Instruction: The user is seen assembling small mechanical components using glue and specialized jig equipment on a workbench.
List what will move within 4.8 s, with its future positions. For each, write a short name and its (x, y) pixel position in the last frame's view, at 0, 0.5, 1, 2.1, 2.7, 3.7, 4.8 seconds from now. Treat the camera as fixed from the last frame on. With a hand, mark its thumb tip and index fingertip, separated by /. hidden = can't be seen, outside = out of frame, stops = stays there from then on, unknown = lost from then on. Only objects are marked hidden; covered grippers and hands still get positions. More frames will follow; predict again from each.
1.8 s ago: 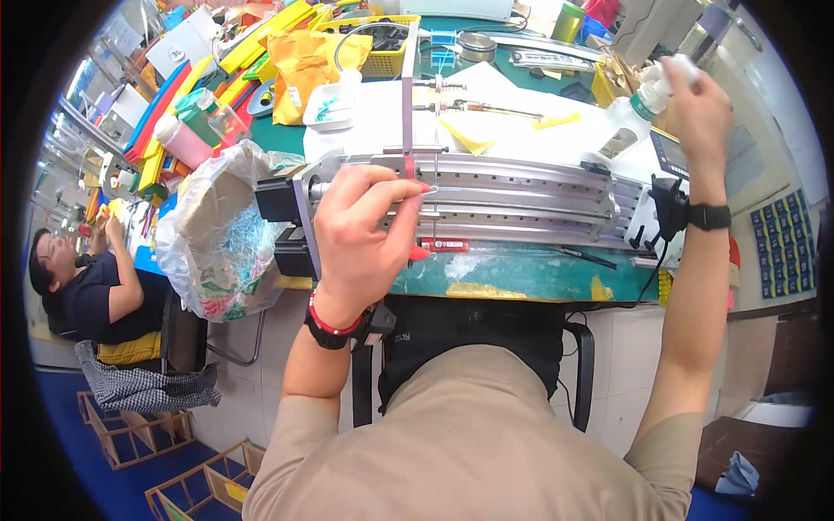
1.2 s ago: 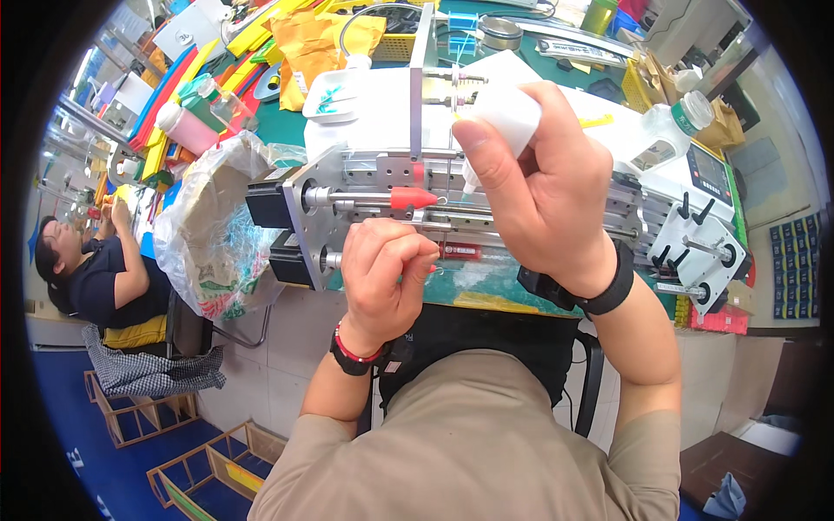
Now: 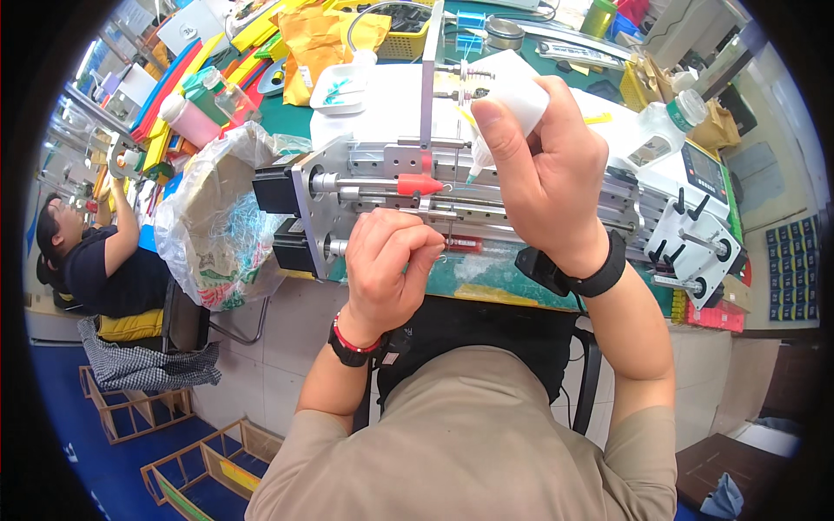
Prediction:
small white glue bottle: (511, 111) (578, 194) (542, 219) (497, 230) (512, 228) (705, 97) (705, 97)
black thread snips: (608, 275) (608, 275) (608, 275) (608, 275) (608, 275) (608, 275) (593, 343)
left hand: (437, 244)/(433, 241) (423, 276)/(403, 243) (403, 268)/(397, 267) (461, 302)/(461, 295) (457, 297)/(458, 292) (436, 281)/(443, 278) (419, 253)/(444, 243)
right hand: (468, 113)/(504, 88) (545, 186)/(569, 153) (509, 215)/(537, 197) (455, 234)/(486, 211) (470, 230)/(505, 209) (680, 184)/(694, 175) (590, 338)/(587, 331)

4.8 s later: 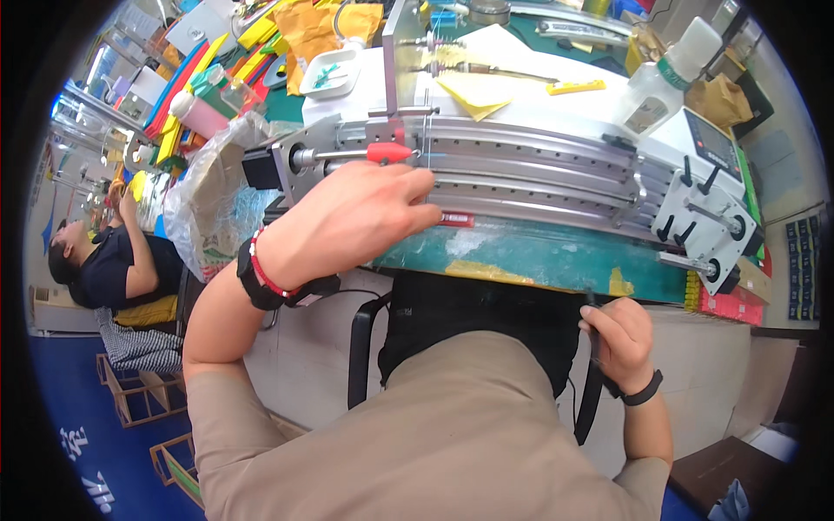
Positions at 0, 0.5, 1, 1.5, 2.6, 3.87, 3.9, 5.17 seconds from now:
black thread snips: (593, 326) (497, 277) (470, 272) (460, 268) (518, 205) (473, 196) (476, 199) (639, 252)
left hand: (399, 224)/(424, 214) (404, 226)/(422, 218) (408, 230)/(423, 221) (418, 221)/(427, 216) (419, 183)/(429, 173) (404, 155)/(414, 149) (405, 154)/(414, 149) (210, 159)/(214, 176)
right hand: (590, 320)/(585, 311) (485, 283)/(480, 259) (463, 281)/(453, 258) (448, 270)/(443, 252) (506, 224)/(500, 181) (456, 213)/(453, 178) (458, 215)/(455, 180) (705, 283)/(689, 275)

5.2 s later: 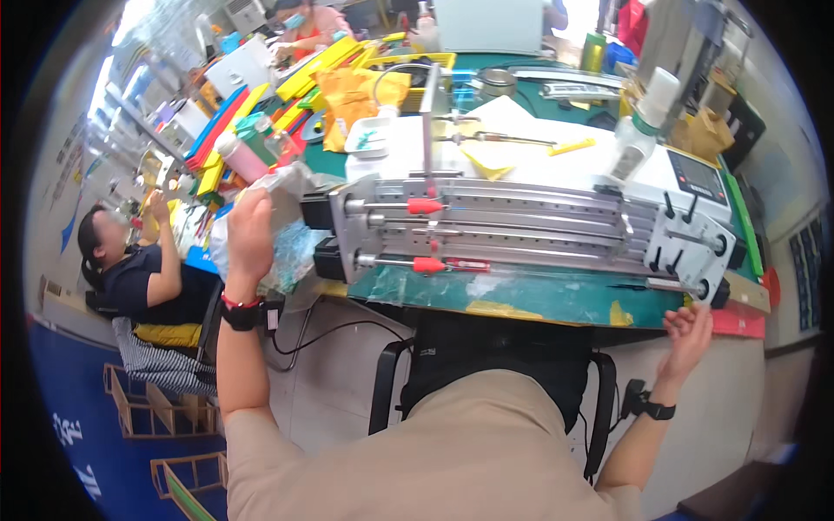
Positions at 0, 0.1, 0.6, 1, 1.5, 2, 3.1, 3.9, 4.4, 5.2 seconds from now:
left hand: (269, 195)/(270, 211) (289, 214)/(275, 225) (339, 302)/(348, 304) (485, 339)/(490, 342) (489, 340)/(495, 340) (482, 360)/(485, 351) (630, 358)/(633, 355) (656, 347)/(691, 310) (656, 350)/(693, 312) (596, 391)/(622, 378)
right hand: (700, 307)/(685, 304) (701, 282)/(687, 301) (672, 274)/(669, 290) (677, 282)/(672, 294) (667, 293)/(658, 295) (641, 289)/(633, 290) (636, 370)/(644, 367) (739, 340)/(738, 343) (732, 342)/(736, 341) (585, 483)/(586, 487)

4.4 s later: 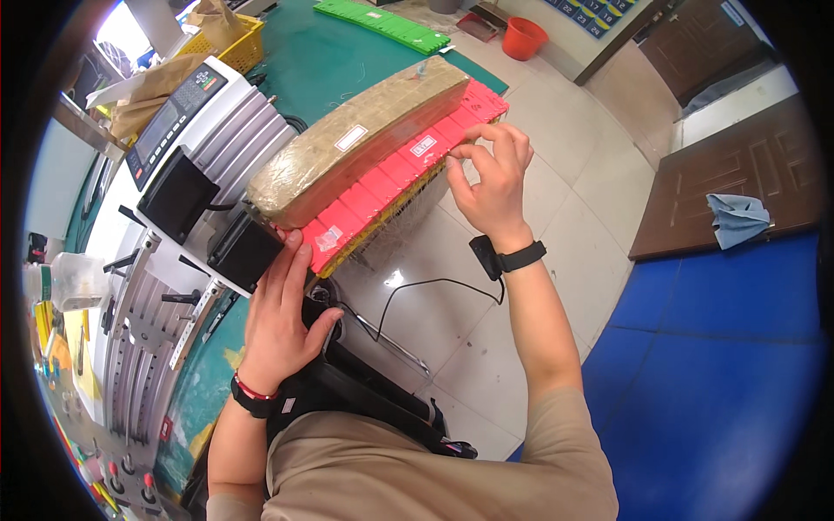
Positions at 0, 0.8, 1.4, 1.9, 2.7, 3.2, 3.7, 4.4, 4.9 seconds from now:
thin fishing line: hidden hidden (217, 454) (225, 384) (249, 352) (266, 364) (205, 450) (151, 461) (164, 466)
left hand: (332, 310)/(306, 242) (316, 418)/(315, 395) (226, 462)/(213, 465) (210, 385)/(219, 383) (235, 369)/(236, 359) (218, 348)/(243, 326) (197, 496)/(200, 500) (167, 462)/(151, 464) (157, 475)/(144, 472)
right hand: (453, 162)/(457, 156) (491, 383)/(500, 381) (230, 461)/(225, 452) (234, 391)/(236, 386) (241, 297)/(254, 302) (292, 367)/(292, 376) (222, 349)/(222, 354) (153, 458)/(143, 459) (191, 465)/(189, 466)

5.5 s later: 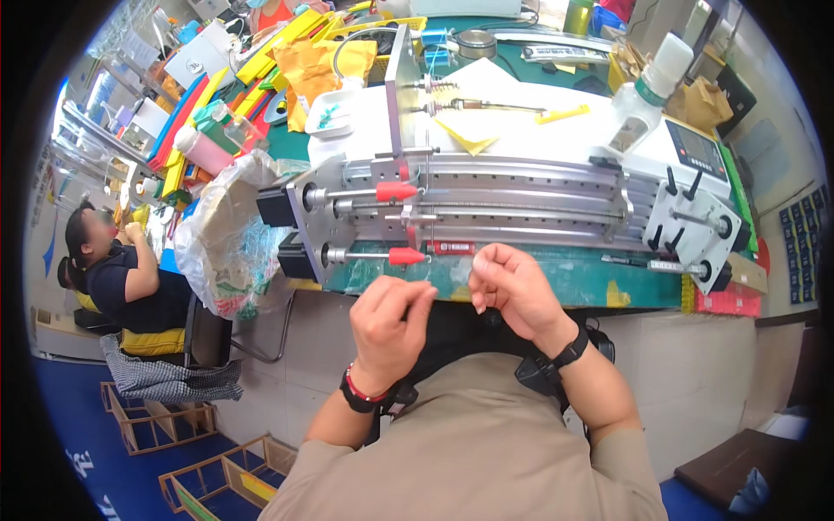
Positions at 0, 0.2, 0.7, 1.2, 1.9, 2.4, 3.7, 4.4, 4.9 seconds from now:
thin fishing line: (450, 264) (466, 251) hidden hidden hidden hidden hidden hidden hidden
left hand: (431, 291)/(425, 294) (398, 257)/(396, 260) outside/(485, 510) outside unknown
right hand: (480, 251)/(480, 262) (502, 251)/(496, 274) (695, 189)/(690, 223) (701, 204)/(700, 211) (669, 209)/(664, 209) (649, 211)/(643, 217) (736, 325)/(733, 328) (726, 321)/(731, 318) (726, 317)/(729, 317)

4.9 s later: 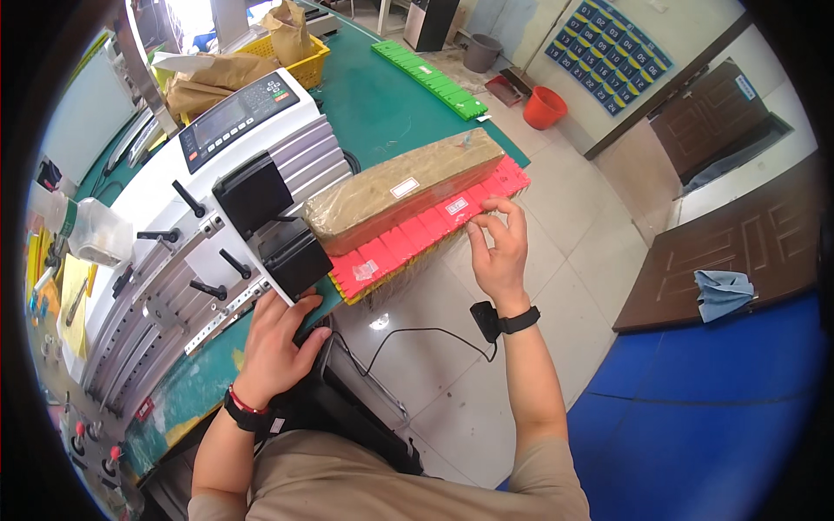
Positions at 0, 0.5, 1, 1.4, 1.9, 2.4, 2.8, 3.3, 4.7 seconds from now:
left hand: (322, 334)/(315, 302) (327, 342)/(321, 317) (323, 451)/(321, 436) (220, 452)/(208, 448) (236, 419)/(230, 415) (222, 396)/(231, 395) (191, 399)/(188, 363) (171, 293)/(202, 263) (86, 411)/(79, 409)
right hand: (471, 227)/(474, 224) (475, 334)/(474, 334) (385, 440)/(387, 433) (227, 459)/(224, 450) (243, 424)/(241, 420) (231, 386)/(237, 387) (232, 197)/(246, 209) (230, 379)/(233, 389) (80, 399)/(72, 384)

